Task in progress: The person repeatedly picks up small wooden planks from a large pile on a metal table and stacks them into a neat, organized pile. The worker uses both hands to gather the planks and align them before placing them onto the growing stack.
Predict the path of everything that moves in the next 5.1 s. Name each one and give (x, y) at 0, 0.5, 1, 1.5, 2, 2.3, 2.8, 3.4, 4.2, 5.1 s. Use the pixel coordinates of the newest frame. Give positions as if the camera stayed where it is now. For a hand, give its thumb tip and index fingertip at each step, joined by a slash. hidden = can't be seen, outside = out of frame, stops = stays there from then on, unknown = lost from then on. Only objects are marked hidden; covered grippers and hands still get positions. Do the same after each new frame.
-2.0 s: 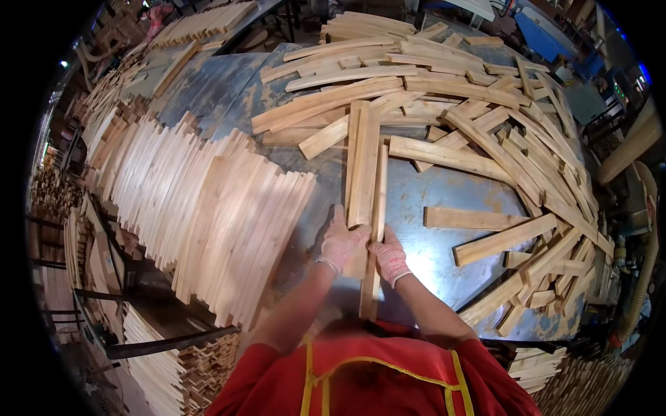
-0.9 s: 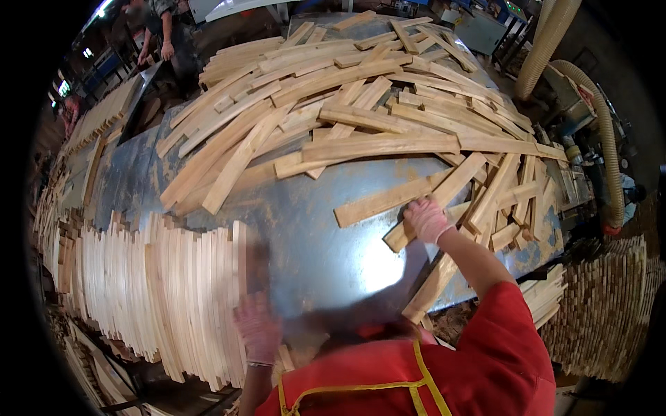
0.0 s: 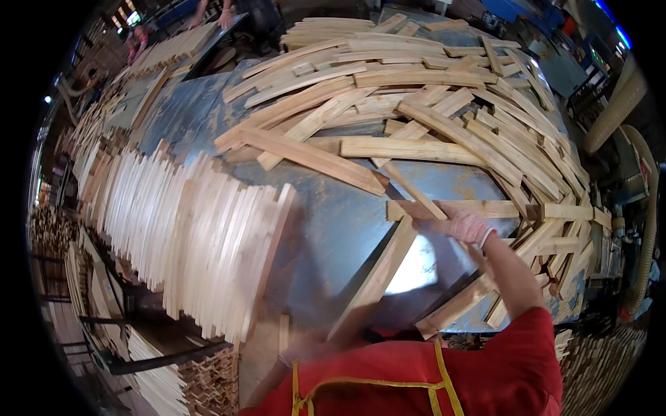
tan wooden plank: (373, 281) (266, 252) (262, 234) (262, 234) hidden hidden hidden hidden hidden hidden
pale wooden plank: (429, 205) (283, 249) (274, 234) (274, 234) hidden hidden hidden hidden hidden hidden
orange-tinted wooden plank: (310, 159) (310, 159) (290, 155) (212, 297) (169, 246) (210, 264) stops
tan wooden plank: (453, 210) (453, 210) (453, 210) (453, 210) (444, 214) (401, 241) (397, 246) (334, 247) hidden hidden
tan wooden plank: (463, 140) (463, 140) (463, 140) (463, 140) (463, 140) (463, 140) (436, 147) (364, 244) hidden hidden
pale wooden plank: hidden hidden hidden hidden hidden (480, 149) (458, 157) (374, 253) hidden hidden
pale wooden plank: hidden hidden hidden hidden hidden hidden (532, 228) (532, 228) (486, 237) (338, 266)
yellowish wooden plank: hidden hidden hidden hidden hidden hidden hidden (559, 257) (559, 257) (532, 278)
left hand: (335, 348)/(338, 333) (281, 315)/(269, 299) (270, 297)/(265, 279) (259, 288)/(251, 266) (187, 263)/(167, 251) (222, 278)/(197, 256) (342, 288)/(332, 256) (324, 311)/(328, 297) (320, 312)/(309, 280) (312, 320)/(309, 301)
right hand: (432, 227)/(433, 205) (281, 259)/(298, 256) (348, 184)/(352, 161) (306, 265)/(283, 246) (426, 220)/(423, 199) (365, 267)/(357, 248) (440, 188)/(464, 163) (359, 288)/(375, 260) (445, 266)/(439, 250) (530, 265)/(527, 263)

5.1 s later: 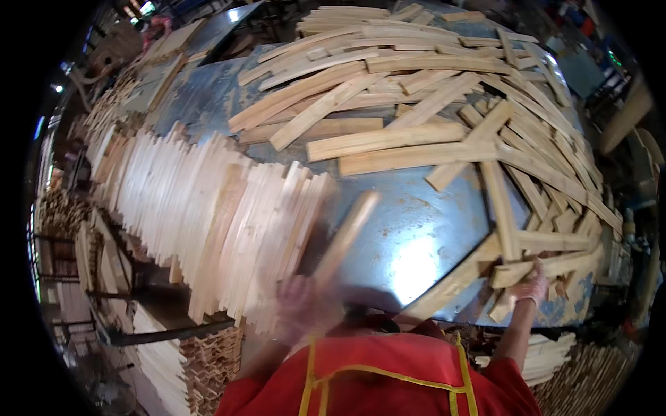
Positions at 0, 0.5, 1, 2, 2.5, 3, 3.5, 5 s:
pale wooden plank: (341, 244) (307, 244) hidden hidden hidden hidden hidden hidden
yellowish wooden plank: (541, 268) (454, 241) hidden hidden hidden hidden hidden hidden
yellowish wooden plank: (385, 139) (385, 139) (385, 139) (333, 135) (317, 239) hidden hidden hidden
pale wooden plank: hidden hidden hidden (506, 181) (506, 181) (492, 212) (284, 241) hidden
yellowish wooden plank: hidden hidden hidden hidden hidden hidden (522, 189) (450, 196)
left hand: (315, 299)/(312, 279) (326, 300)/(322, 273) (318, 290)/(307, 269) (300, 283)/(284, 260) (314, 286)/(300, 258) (321, 287)/(320, 261) (299, 240)/(280, 218) (307, 287)/(302, 265)
right hand: (539, 255)/(537, 253) (425, 262)/(432, 247) (454, 131)/(458, 126) (396, 159)/(389, 131) (324, 257)/(332, 247) (488, 215)/(501, 194) (324, 254)/(337, 249) (453, 208)/(451, 183)

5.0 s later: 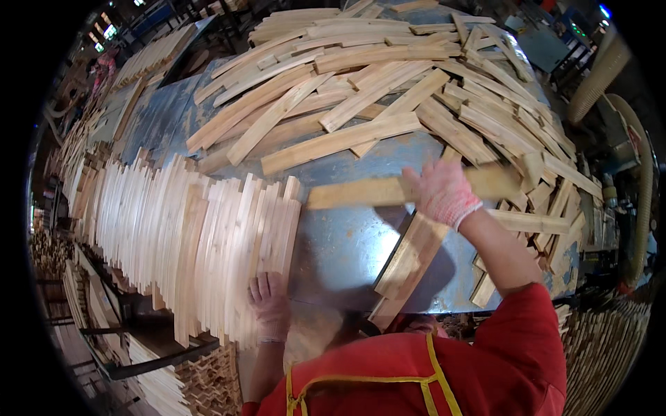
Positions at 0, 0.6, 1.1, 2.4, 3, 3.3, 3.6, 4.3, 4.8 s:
yellowish wooden plank: (411, 189) (299, 255) (280, 253) hidden hidden hidden hidden hidden hidden
long wooden plank: (411, 239) (411, 239) (431, 213) (298, 249) hidden hidden hidden hidden hidden
tan wooden plank: (411, 270) (411, 270) (441, 246) (309, 258) hidden hidden hidden hidden hidden
tan wooden plank: hidden (477, 219) (475, 212) (480, 204) (435, 196) (404, 220) (358, 242) (335, 245) hidden
pale wooden plank: hidden hidden (488, 122) (430, 116) (407, 160) (395, 220) (348, 246) (324, 245) hidden
pale wooden plank: (520, 222) (520, 222) (520, 222) (520, 222) (520, 222) (520, 222) (520, 222) (462, 249) (389, 251)
pale wooden plank: hidden hidden hidden hidden (553, 165) (553, 165) (553, 165) (556, 176) (484, 180)
left hand: (281, 295)/(272, 274) (303, 277)/(287, 252) (400, 298)/(389, 263) (320, 301)/(307, 277) (392, 234)/(370, 207) (393, 297)/(377, 271) (337, 323)/(322, 296) (431, 277)/(435, 244) (372, 306)/(370, 286)
right hand: (417, 201)/(412, 176) (301, 312)/(310, 297) (469, 209)/(488, 195) (422, 187)/(437, 168) (439, 225)/(456, 216) (381, 263)/(384, 250) (329, 294)/(334, 282) (465, 231)/(458, 201) (472, 223)/(469, 210)

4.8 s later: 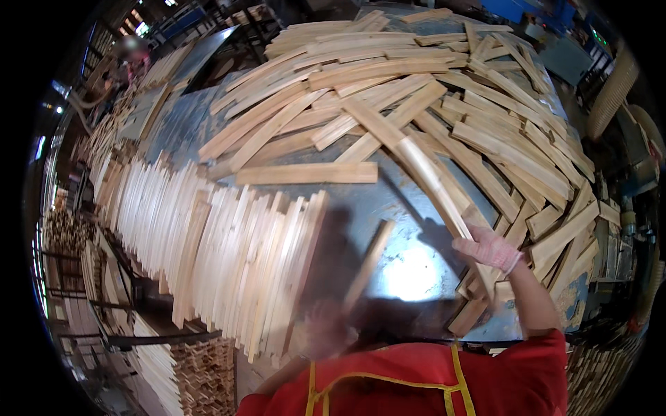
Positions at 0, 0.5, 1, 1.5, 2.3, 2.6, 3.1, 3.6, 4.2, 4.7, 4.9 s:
pale wooden plank: (366, 267) (318, 238) hidden hidden hidden hidden hidden hidden hidden hidden hidden
pale wooden plank: (442, 203) (320, 244) (321, 250) hidden hidden hidden hidden hidden hidden hidden hidden
tan wooden plank: (307, 174) (307, 174) (312, 165) (391, 190) (323, 257) hidden hidden hidden hidden hidden hidden
pale wooden plank: hidden hidden (522, 254) (522, 254) (494, 241) (432, 156) (393, 260) (339, 272) hidden hidden hidden
pale wooden plank: hidden hidden hidden hidden hidden hidden (473, 134) (453, 126) (422, 175) (341, 271) hidden
long wooden plank: hidden hidden hidden hidden hidden hidden hidden (533, 223) (533, 223) (469, 276) (460, 273)
left hand: (345, 318)/(345, 299) (319, 300)/(308, 279) (307, 294)/(309, 288) (312, 296)/(306, 275) (320, 294)/(316, 270) (321, 294)/(321, 275) (331, 295)/(322, 270) (334, 301)/(332, 279) (338, 302)/(332, 281) (342, 308)/(336, 279) (365, 313)/(362, 286)
right hand: (451, 247)/(454, 232) (325, 274)/(330, 272) (345, 180)/(341, 159) (392, 246)/(418, 212) (485, 262)/(507, 241) (452, 200)/(457, 167) (381, 264)/(394, 250) (463, 170)/(478, 156) (433, 220)/(444, 194) (418, 294)/(426, 282) (439, 301)/(452, 288)

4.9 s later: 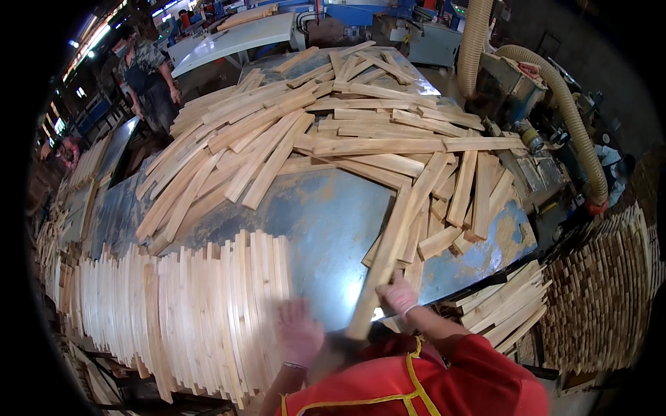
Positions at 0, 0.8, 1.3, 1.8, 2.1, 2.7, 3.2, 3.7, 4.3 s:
long wooden plank: (385, 255) (305, 270) hidden hidden hidden hidden hidden hidden hidden
pale wooden plank: (380, 147) (409, 156) (316, 281) (282, 291) hidden hidden hidden hidden hidden
bundle of aligned planks: hidden (248, 308) (274, 315) (287, 305) (296, 291) (274, 223) (303, 297) (290, 305) (266, 310)
left hand: (319, 323)/(303, 298) (308, 344)/(299, 334) (266, 372)/(245, 369) (283, 392)/(286, 385) (268, 336)/(258, 331) (245, 265)/(208, 258) (252, 325)/(232, 303) (250, 340)/(246, 333) (263, 388)/(221, 362)
right hand: (377, 284)/(385, 270) (420, 178)/(412, 161) (347, 247)/(351, 246) (323, 266)/(329, 251) (325, 253)/(331, 240) (332, 209)/(336, 193) (359, 288)/(359, 269) (336, 290)/(339, 286) (319, 304)/(319, 304)

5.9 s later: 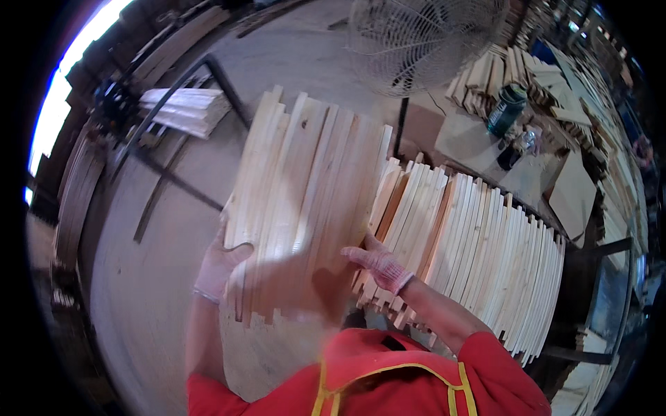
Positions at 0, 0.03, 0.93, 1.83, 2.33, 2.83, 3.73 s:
orange-tinted wooden plank: (571, 411) (571, 411) (571, 411) (571, 411) (596, 371) (603, 330) (603, 330)
row of aligned planks: (560, 388) (560, 388) (560, 388) (570, 389) (587, 372) (602, 352) (602, 352)
tan wooden plank: hidden hidden hidden (587, 399) (587, 399) (589, 399) (576, 386)
left hand: (257, 250)/(243, 220) (267, 239)/(254, 212) (442, 309)/(458, 282) (548, 406)/(562, 396) (564, 371)/(575, 364) (561, 370)/(573, 366) (560, 389)/(566, 377)
right hand: (344, 251)/(349, 237) (348, 245)/(355, 232) (450, 364)/(456, 348) outside (558, 411)/outside (586, 394)/(585, 393) (547, 404)/(543, 399)

